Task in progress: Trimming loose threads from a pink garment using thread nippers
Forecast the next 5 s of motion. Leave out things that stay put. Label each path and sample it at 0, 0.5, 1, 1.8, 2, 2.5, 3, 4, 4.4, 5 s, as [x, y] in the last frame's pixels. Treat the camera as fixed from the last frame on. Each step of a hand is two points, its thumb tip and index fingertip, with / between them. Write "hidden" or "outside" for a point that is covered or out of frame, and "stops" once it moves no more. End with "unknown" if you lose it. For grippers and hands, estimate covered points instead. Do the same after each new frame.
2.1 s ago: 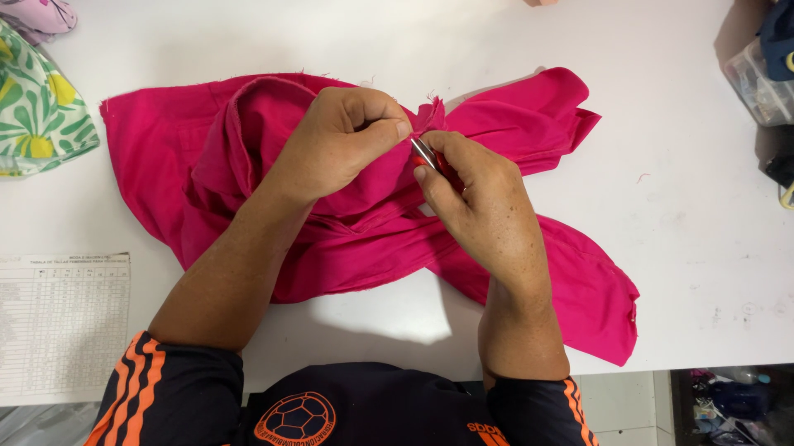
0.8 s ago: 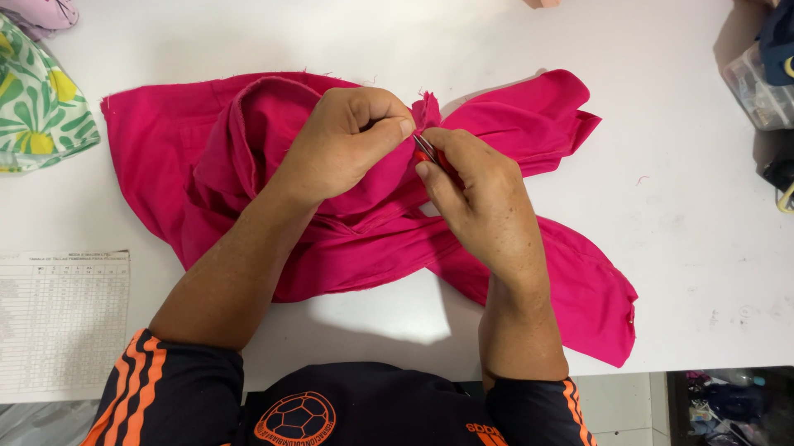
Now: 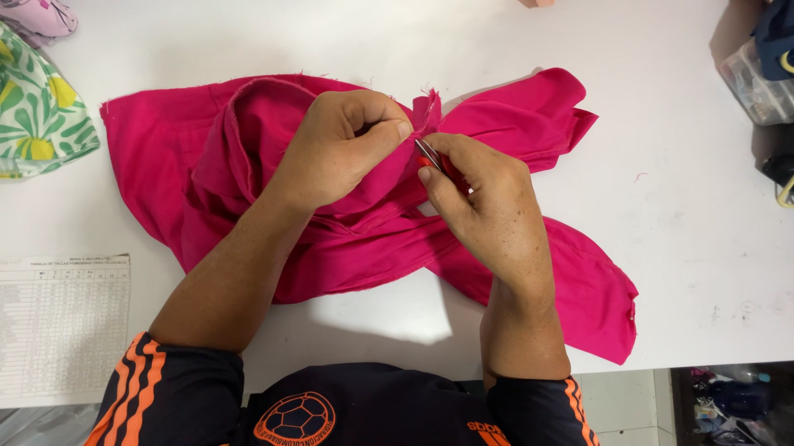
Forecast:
bright pink garment: [360, 211] [364, 212] [365, 210] [362, 213] [360, 213] [360, 214] [362, 216] [363, 213] [361, 212] [382, 213]
red thread nippers: [433, 160] [435, 161] [435, 161] [434, 156] [434, 154] [442, 146] [447, 143] [471, 142] [462, 152] [429, 175]
left hand: [404, 127]/[371, 155] [405, 129]/[379, 158] [406, 129]/[382, 158] [405, 128]/[385, 160] [404, 130]/[391, 159] [407, 134]/[394, 161] [411, 137]/[398, 163] [409, 141]/[405, 161] [406, 136]/[409, 152] [417, 120]/[424, 119]
right hand: [428, 170]/[420, 153] [428, 172]/[419, 171] [428, 170]/[416, 170] [426, 164]/[422, 162] [425, 162]/[425, 162] [431, 159]/[436, 160] [434, 156]/[440, 157] [454, 146]/[447, 158] [451, 158]/[450, 148] [418, 160]/[423, 151]

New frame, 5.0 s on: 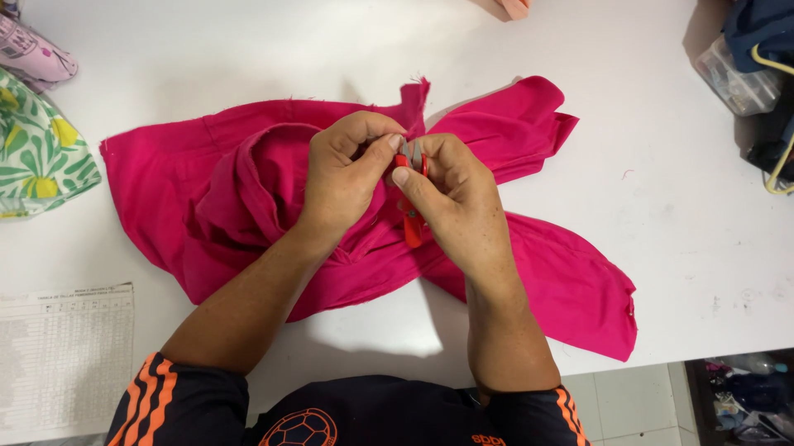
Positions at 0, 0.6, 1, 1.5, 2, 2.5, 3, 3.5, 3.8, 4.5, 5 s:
bright pink garment: [370, 225] [377, 225] [380, 224] [381, 223] [381, 226] [368, 223] [357, 219] [355, 219] [353, 221] [344, 221] [343, 221]
red thread nippers: [411, 186] [413, 182] [415, 184] [415, 180] [422, 186] [447, 145] [426, 147] [438, 139] [442, 136] [441, 138] [438, 159]
left hand: [396, 135]/[403, 134] [395, 132]/[400, 132] [395, 135]/[400, 133] [398, 137]/[405, 136] [404, 139]/[411, 139] [397, 138]/[404, 138] [390, 137]/[398, 137] [389, 152]/[397, 151] [389, 154]/[398, 147] [390, 154]/[399, 146] [388, 141]/[397, 138]
right hand: [398, 172]/[403, 164] [400, 163]/[401, 152] [402, 165]/[401, 153] [405, 161]/[414, 142] [429, 155]/[422, 130] [421, 153]/[418, 112] [397, 144]/[403, 140] [409, 138]/[407, 128] [417, 142]/[413, 123] [415, 139]/[416, 110] [418, 164]/[416, 147]

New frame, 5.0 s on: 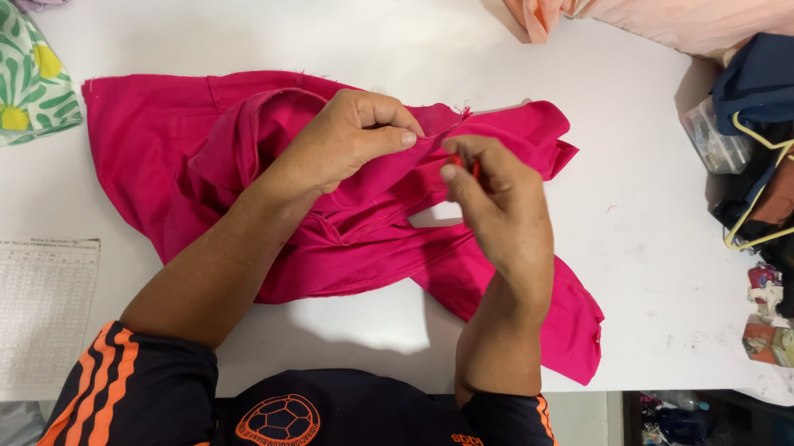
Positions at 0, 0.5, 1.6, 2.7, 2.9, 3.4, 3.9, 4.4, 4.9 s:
red thread nippers: [464, 165] [439, 169] [439, 167] [438, 169] [439, 169] [438, 169] [443, 164] [448, 164] [449, 170]
left hand: [416, 137]/[425, 136] [420, 139]/[426, 139] [425, 140]/[428, 145] [420, 138]/[422, 147] [422, 139]/[423, 148] [421, 137]/[426, 147] [419, 137]/[425, 147] [419, 146]/[424, 155] [419, 153]/[423, 162]
right hand: [444, 166]/[444, 149] [420, 180]/[423, 169] [424, 179]/[427, 166] [414, 182]/[419, 170] [422, 178]/[426, 166] [423, 178]/[425, 167] [422, 175]/[431, 168] [424, 174]/[436, 166] [430, 175]/[444, 166]

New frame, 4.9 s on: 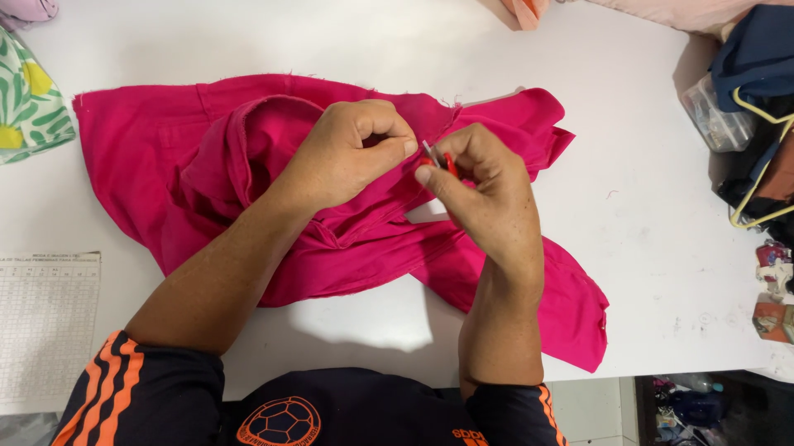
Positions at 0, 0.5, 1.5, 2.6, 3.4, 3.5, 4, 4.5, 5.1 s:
bright pink garment: [354, 216] [351, 215] [364, 206] [369, 215] [385, 213] [384, 212] [370, 211] [366, 209] [359, 208]
red thread nippers: [439, 162] [490, 155] [439, 175] [424, 176] [429, 175] [429, 174] [466, 129] stops
left hand: [408, 147]/[413, 156] [411, 149]/[413, 158] [407, 109]/[410, 109] [411, 115]/[416, 114] [413, 119]/[423, 114] [415, 120]/[424, 116] [411, 127]/[420, 135] [409, 140]/[419, 139] [410, 137]/[420, 133]
right hand: [421, 169]/[434, 158] [467, 143]/[483, 131] [432, 153]/[433, 137] [416, 141]/[417, 126] [441, 129]/[436, 115] [442, 131]/[436, 110] [443, 128]/[449, 109] [435, 136]/[448, 103] [435, 138]/[450, 95]

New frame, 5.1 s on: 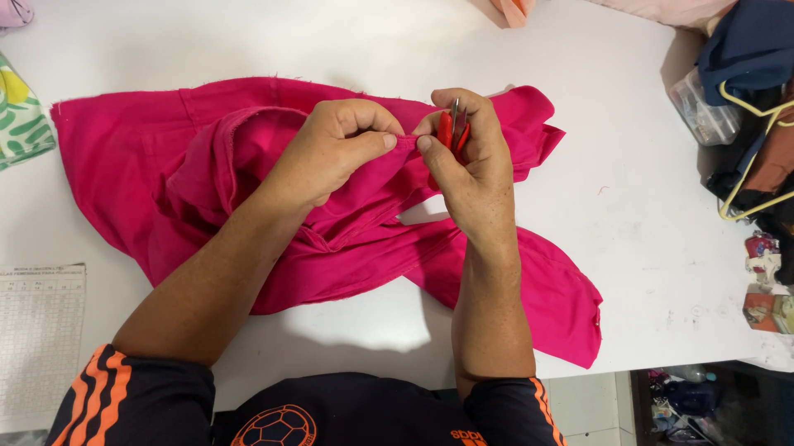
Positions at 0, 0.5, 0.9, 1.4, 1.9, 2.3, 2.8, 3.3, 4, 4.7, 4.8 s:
red thread nippers: [453, 131] [441, 156] [425, 161] [422, 162] [424, 158] [451, 151] [431, 147] [446, 146] [474, 139] [443, 134] [432, 141]
left hand: [398, 141]/[408, 137] [388, 139]/[404, 133] [392, 138]/[410, 130] [392, 139]/[409, 131] [392, 139]/[410, 131] [391, 142]/[410, 132] [397, 140]/[412, 129] [394, 139]/[408, 130] [389, 136]/[403, 126] [380, 131]/[396, 117] [383, 131]/[399, 119]
right hand: [423, 142]/[437, 98] [421, 157]/[427, 140] [409, 177]/[407, 166] [409, 176]/[407, 169] [410, 171]/[410, 163] [430, 154]/[434, 145] [419, 146]/[419, 143] [419, 142]/[417, 141] [450, 135]/[448, 137] [416, 127]/[416, 118] [405, 133]/[407, 123]

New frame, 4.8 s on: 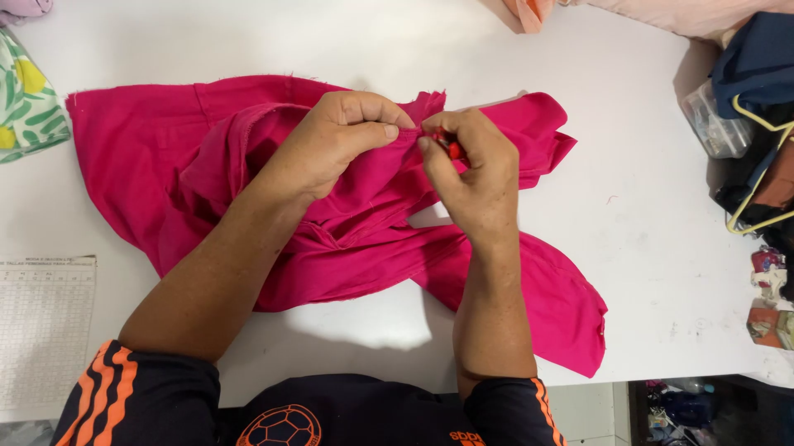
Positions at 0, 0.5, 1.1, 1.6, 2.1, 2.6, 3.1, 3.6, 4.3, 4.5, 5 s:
red thread nippers: [449, 146] [474, 140] [432, 161] [426, 162] [426, 163] [427, 162] [472, 155] [434, 154] [438, 154] [431, 154] [439, 152]
left hand: [400, 135]/[416, 123] [405, 143]/[416, 126] [411, 147]/[420, 130] [412, 149]/[421, 135] [411, 149]/[421, 134] [412, 150]/[421, 136] [409, 147]/[418, 134] [411, 146]/[419, 133] [406, 140]/[415, 128] stops
right hand: [422, 138]/[425, 128] [449, 134]/[443, 135] [410, 170]/[410, 164] [410, 172]/[408, 163] [410, 171]/[407, 167] [410, 169]/[409, 166] [434, 151]/[445, 137] [427, 145]/[423, 144] [424, 143]/[421, 135] [428, 145]/[420, 143] [425, 141]/[419, 134]

